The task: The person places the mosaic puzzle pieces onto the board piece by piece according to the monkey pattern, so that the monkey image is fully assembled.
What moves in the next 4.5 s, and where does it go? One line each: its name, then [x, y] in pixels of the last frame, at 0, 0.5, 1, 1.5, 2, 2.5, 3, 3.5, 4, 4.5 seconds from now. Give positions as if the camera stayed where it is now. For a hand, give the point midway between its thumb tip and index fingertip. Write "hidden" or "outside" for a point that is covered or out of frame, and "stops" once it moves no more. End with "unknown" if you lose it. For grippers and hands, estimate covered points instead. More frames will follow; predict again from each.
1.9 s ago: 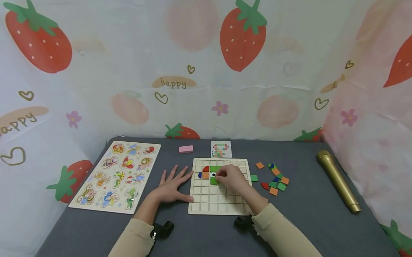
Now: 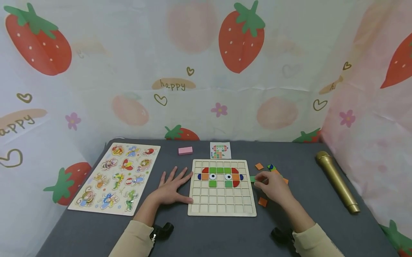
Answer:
red quarter-circle tile: hidden [264, 186] [261, 185] [256, 181] [243, 178] [228, 179] [214, 177] [205, 182] stops
right hand: [249, 178] [259, 184] [258, 183] [252, 178] [238, 175] [223, 176] [211, 175] [202, 178] [203, 177] [211, 174]

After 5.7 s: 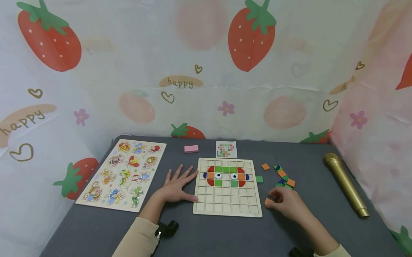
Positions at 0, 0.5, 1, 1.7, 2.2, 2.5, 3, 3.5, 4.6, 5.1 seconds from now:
orange square tile: [268, 202] [266, 193] [251, 186] [221, 187] [218, 190] stops
right hand: [259, 195] [257, 192] [245, 184] [219, 183] [215, 185] [215, 185] [215, 187] [230, 184] [271, 190] [266, 191]

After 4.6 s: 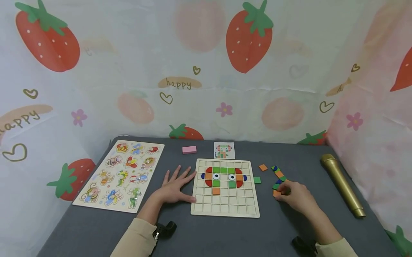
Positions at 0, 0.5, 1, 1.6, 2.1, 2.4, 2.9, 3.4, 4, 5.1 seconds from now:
orange square tile: [277, 193] [271, 195] [252, 188] [226, 189] stops
orange square tile: [288, 184] [288, 184] [288, 184] [288, 184] [288, 184] [288, 184] [288, 184] [288, 184] [289, 184] [265, 184]
right hand: [269, 190] [264, 191] [245, 183] [221, 183] [218, 186] [219, 185] [242, 177] [269, 175] [279, 178] [258, 178]

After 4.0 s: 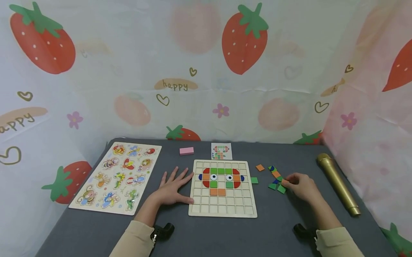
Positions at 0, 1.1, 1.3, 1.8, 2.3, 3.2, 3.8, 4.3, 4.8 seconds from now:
orange square tile: [285, 183] [262, 184] [255, 186] [232, 198] [222, 200] stops
orange square tile: [260, 168] [260, 168] [260, 168] [260, 168] [260, 168] [260, 168] [259, 168] [258, 169] [249, 183]
right hand: [276, 178] [255, 178] [249, 180] [228, 190] [218, 194] [245, 164] [252, 164] [252, 167] [243, 177]

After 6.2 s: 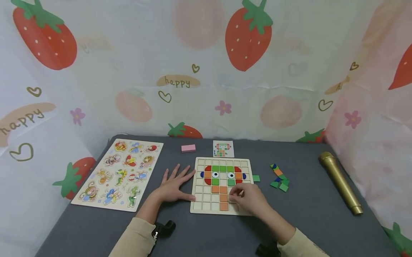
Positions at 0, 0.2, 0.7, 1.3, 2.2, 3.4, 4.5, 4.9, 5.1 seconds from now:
green square tile: [256, 178] [256, 178] [256, 178] [256, 179] [217, 193] [215, 197] stops
right hand: [225, 192] [234, 184] [249, 174] [252, 175] [214, 188] [238, 180] [275, 184] [274, 186] [271, 184]

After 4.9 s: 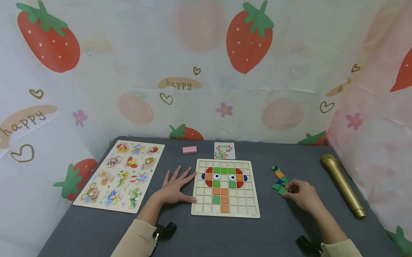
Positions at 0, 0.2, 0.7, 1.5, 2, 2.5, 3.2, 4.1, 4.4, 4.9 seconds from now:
green square tile: [283, 191] [278, 188] [262, 188] [229, 198] [216, 204] [217, 207] stops
small green tile: [276, 187] [276, 187] [276, 187] [276, 187] [276, 187] [276, 187] [276, 187] [276, 186] [275, 187] [264, 186]
right hand: [276, 188] [273, 186] [257, 183] [226, 192] [214, 196] [214, 200] [224, 192] [265, 181] [265, 184] [256, 183]

